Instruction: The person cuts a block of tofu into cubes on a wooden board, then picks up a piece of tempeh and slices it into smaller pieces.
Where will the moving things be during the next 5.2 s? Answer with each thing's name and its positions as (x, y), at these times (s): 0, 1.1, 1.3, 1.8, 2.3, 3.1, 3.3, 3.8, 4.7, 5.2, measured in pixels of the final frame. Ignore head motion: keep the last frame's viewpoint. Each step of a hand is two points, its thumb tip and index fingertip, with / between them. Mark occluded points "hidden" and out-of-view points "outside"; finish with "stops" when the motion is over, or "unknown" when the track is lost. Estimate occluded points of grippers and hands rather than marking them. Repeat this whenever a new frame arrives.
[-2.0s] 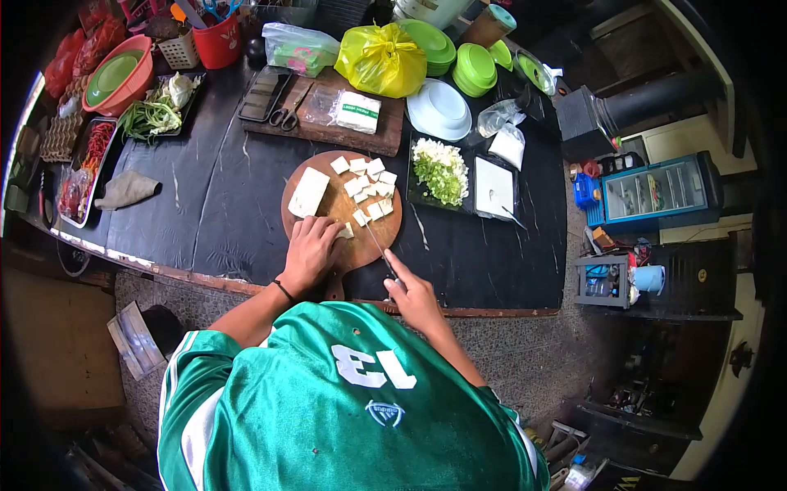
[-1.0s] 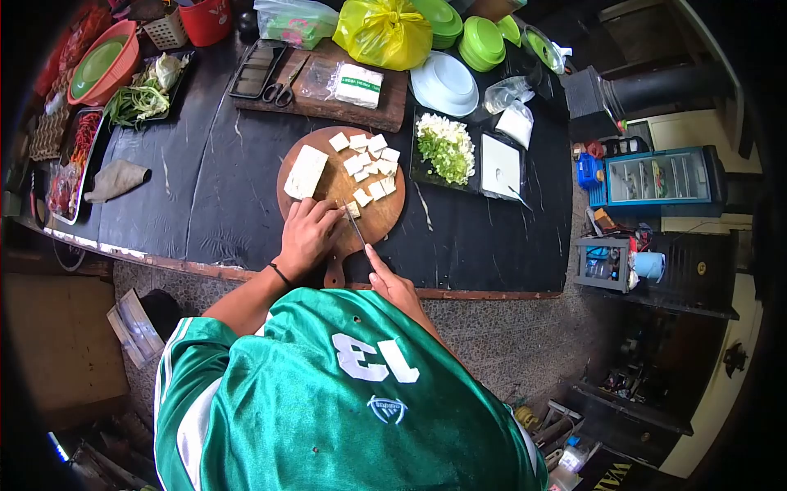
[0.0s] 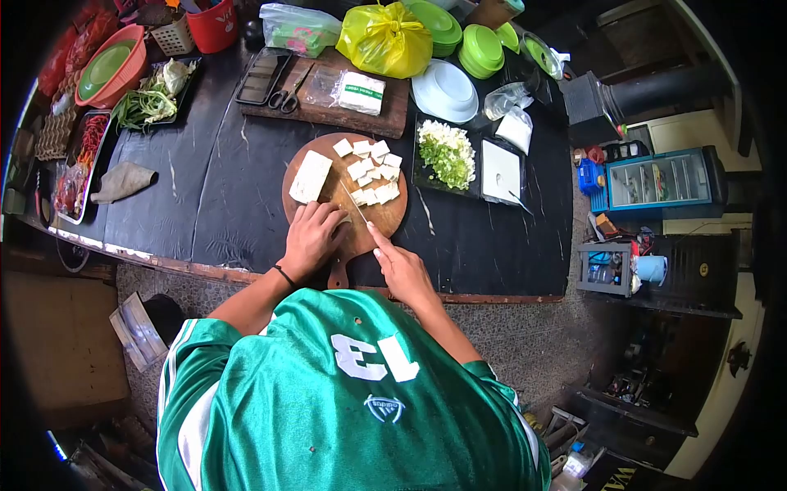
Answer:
kitchen knife: (362, 214) (361, 239) (362, 237) (359, 238) stops
right hand: (377, 251)/(371, 221) (374, 275)/(369, 244) (374, 272)/(370, 241) (371, 273)/(368, 241) (373, 273)/(367, 242) (372, 273)/(367, 242) (372, 274)/(367, 242) (369, 274)/(364, 243) stops

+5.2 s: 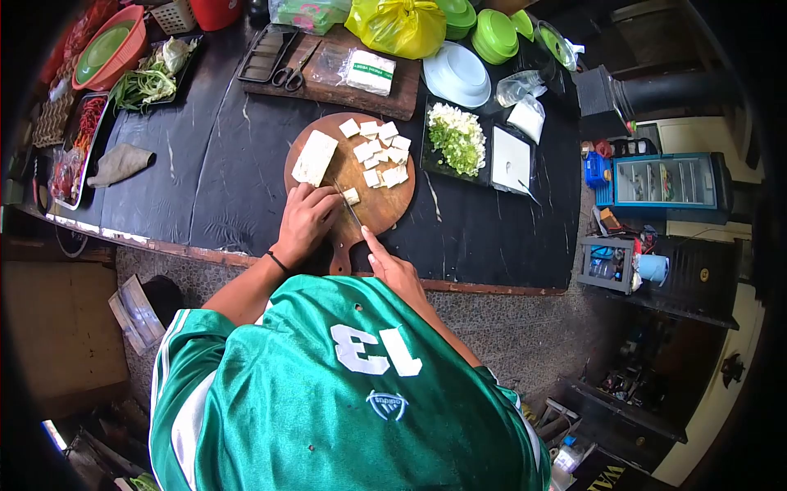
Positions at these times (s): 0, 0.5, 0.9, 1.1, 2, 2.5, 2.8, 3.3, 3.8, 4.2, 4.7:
kitchen knife: (358, 221) (367, 227) (370, 234) (367, 233) (358, 213) (361, 216) (366, 212) (409, 205) (435, 251) (434, 246) (452, 258)
small tofu piece: (352, 196) (352, 196) (352, 196) (352, 196) (351, 190) (353, 190) (358, 184) (360, 178) stops
left hand: (337, 209)/(340, 199) (339, 209)/(341, 199) (340, 210)/(342, 199) (340, 210)/(342, 198) (341, 206)/(338, 189) (340, 208)/(342, 193) (341, 210)/(345, 196) (342, 212)/(343, 202) (283, 219)/(288, 214) (180, 296)/(193, 302) (125, 333)/(131, 317)
right hand: (370, 258)/(368, 223) (382, 260)/(376, 228) (384, 270)/(381, 234) (384, 271)/(378, 236) (377, 248)/(369, 215) (374, 255)/(371, 221) (380, 249)/(376, 216) (411, 239)/(427, 205) (446, 271)/(456, 247) (416, 245)/(417, 231) (377, 216)/(373, 208)

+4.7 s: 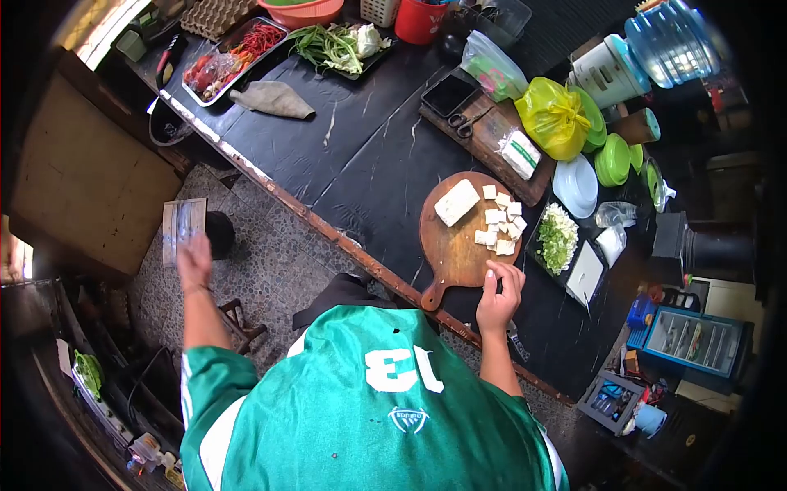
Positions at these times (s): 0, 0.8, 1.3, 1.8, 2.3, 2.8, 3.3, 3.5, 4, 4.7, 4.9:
large tofu block: (456, 203) (456, 203) (456, 203) (461, 203) (454, 208) (447, 214) (451, 218) (450, 220) (450, 227) (457, 234) (458, 234)
small tofu piece: (481, 237) (481, 237) (481, 237) (481, 237) (479, 230) (491, 243) (488, 243) (490, 244) stops
left hand: (177, 240)/(190, 231) (373, 242)/(381, 229) (413, 221)/(425, 209) (464, 226)/(479, 188) (452, 223)/(473, 190) (452, 223)/(464, 183) (443, 245)/(480, 208) (442, 249)/(475, 208) (438, 256)/(470, 207) (452, 262)/(471, 222) (453, 256)/(466, 225)
right hand: (490, 272)/(490, 265) (472, 246)/(489, 226) (480, 244)/(485, 232) (503, 228)/(510, 218) (479, 240)/(484, 227) (502, 228)/(509, 216) (483, 251)/(488, 236) (487, 244)/(493, 234) (518, 299)/(533, 291) (506, 347)/(517, 341) (500, 354)/(513, 348)

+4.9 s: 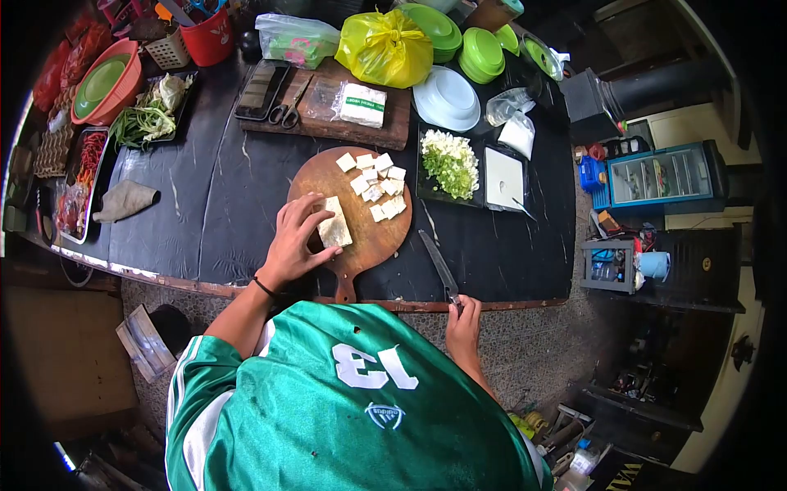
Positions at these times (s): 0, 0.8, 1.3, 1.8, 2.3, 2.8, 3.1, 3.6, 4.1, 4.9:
kitchen knife: (445, 275) (366, 239) (347, 239) (346, 242) (347, 241) (343, 238) (342, 237) (339, 229) (351, 250) (436, 271)
large tofu block: (333, 223) (333, 223) (332, 224) (332, 224) (332, 223) (332, 222) (332, 222) (331, 221) (327, 224) (311, 210)
left hand: (337, 250)/(330, 214) (331, 249)/(332, 218) (332, 246)/(331, 219) (331, 246)/(330, 220) (330, 247)/(330, 220) (331, 248)/(330, 222) (330, 248)/(331, 221) (331, 248)/(331, 221) (333, 249)/(333, 221) (321, 236)/(330, 196)
right hand: (450, 307)/(460, 295) (375, 273)/(379, 239) (357, 277)/(357, 243) (357, 278)/(355, 245) (357, 276)/(355, 243) (354, 274)/(352, 242) (352, 272)/(350, 238) (350, 261)/(346, 227) (361, 286)/(359, 256) (438, 308)/(441, 282)

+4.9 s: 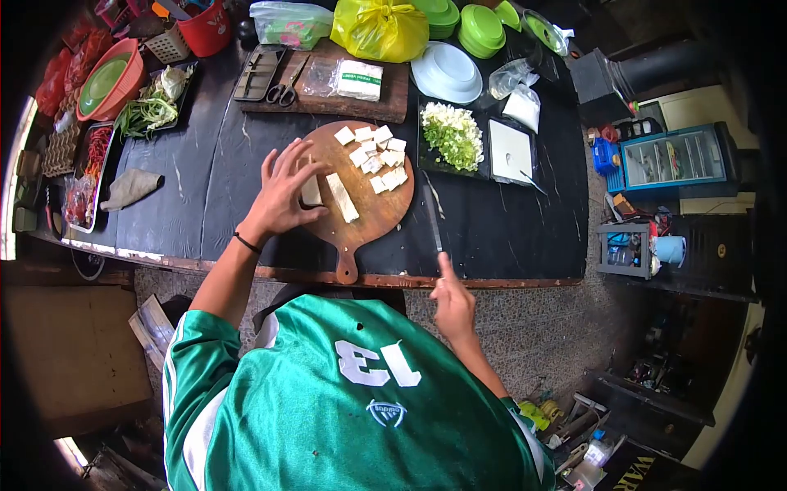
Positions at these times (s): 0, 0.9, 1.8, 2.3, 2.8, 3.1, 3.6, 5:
kitchen knife: (437, 239) (454, 238) (440, 229) (442, 231) (431, 235) (428, 237) (413, 237) (365, 239)
long tofu strip: (342, 198) (360, 217) (354, 215) (357, 225) (349, 223) (349, 224) (348, 216) (345, 211)
left hand: (319, 208)/(326, 166) (364, 221)/(365, 200) (351, 220)/(347, 196) (365, 212)/(362, 187) (350, 241)/(348, 201) (339, 259)/(363, 203) (348, 244)/(353, 213) (347, 236)/(345, 214)
right hand: (442, 281)/(444, 252) (452, 267)/(458, 243) (441, 259)/(445, 233) (442, 262)/(445, 236) (434, 266)/(437, 240) (430, 270)/(433, 243) (414, 272)/(418, 244) (380, 275)/(375, 242)

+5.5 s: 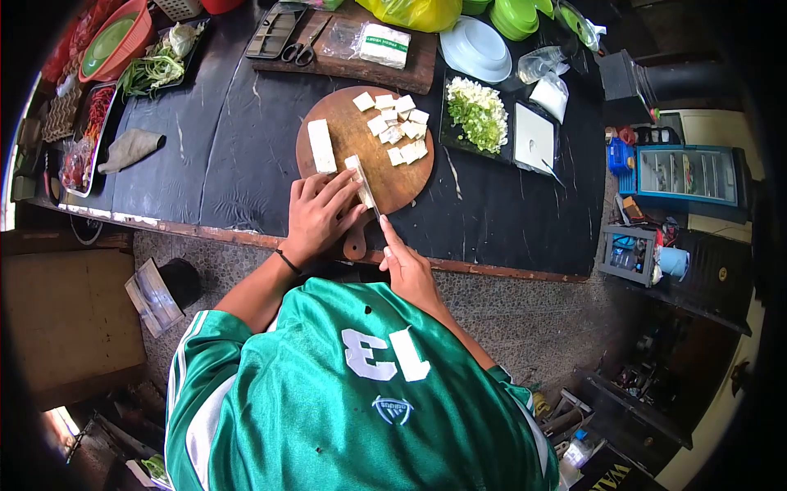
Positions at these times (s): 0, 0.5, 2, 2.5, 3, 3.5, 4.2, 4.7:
kitchen knife: (376, 211) (374, 209) (368, 197) (371, 208) (385, 195) (392, 201) (510, 213) (514, 214)
thin tofu slice: hidden hidden hidden (368, 190) (377, 171) (376, 159) (374, 174) (374, 173)
left hand: (358, 206)/(359, 180) (358, 205)/(358, 180) (359, 210)/(359, 182) (360, 210)/(360, 181) (354, 207)/(357, 182) (352, 158)/(378, 156) (367, 172)/(385, 163) (369, 182)/(376, 166)
right hand: (389, 250)/(385, 215) (385, 250)/(382, 212) (376, 232)/(374, 198) (379, 250)/(378, 216) (398, 228)/(393, 196) (411, 226)/(401, 195) (499, 239)/(506, 228) (506, 239)/(514, 227)

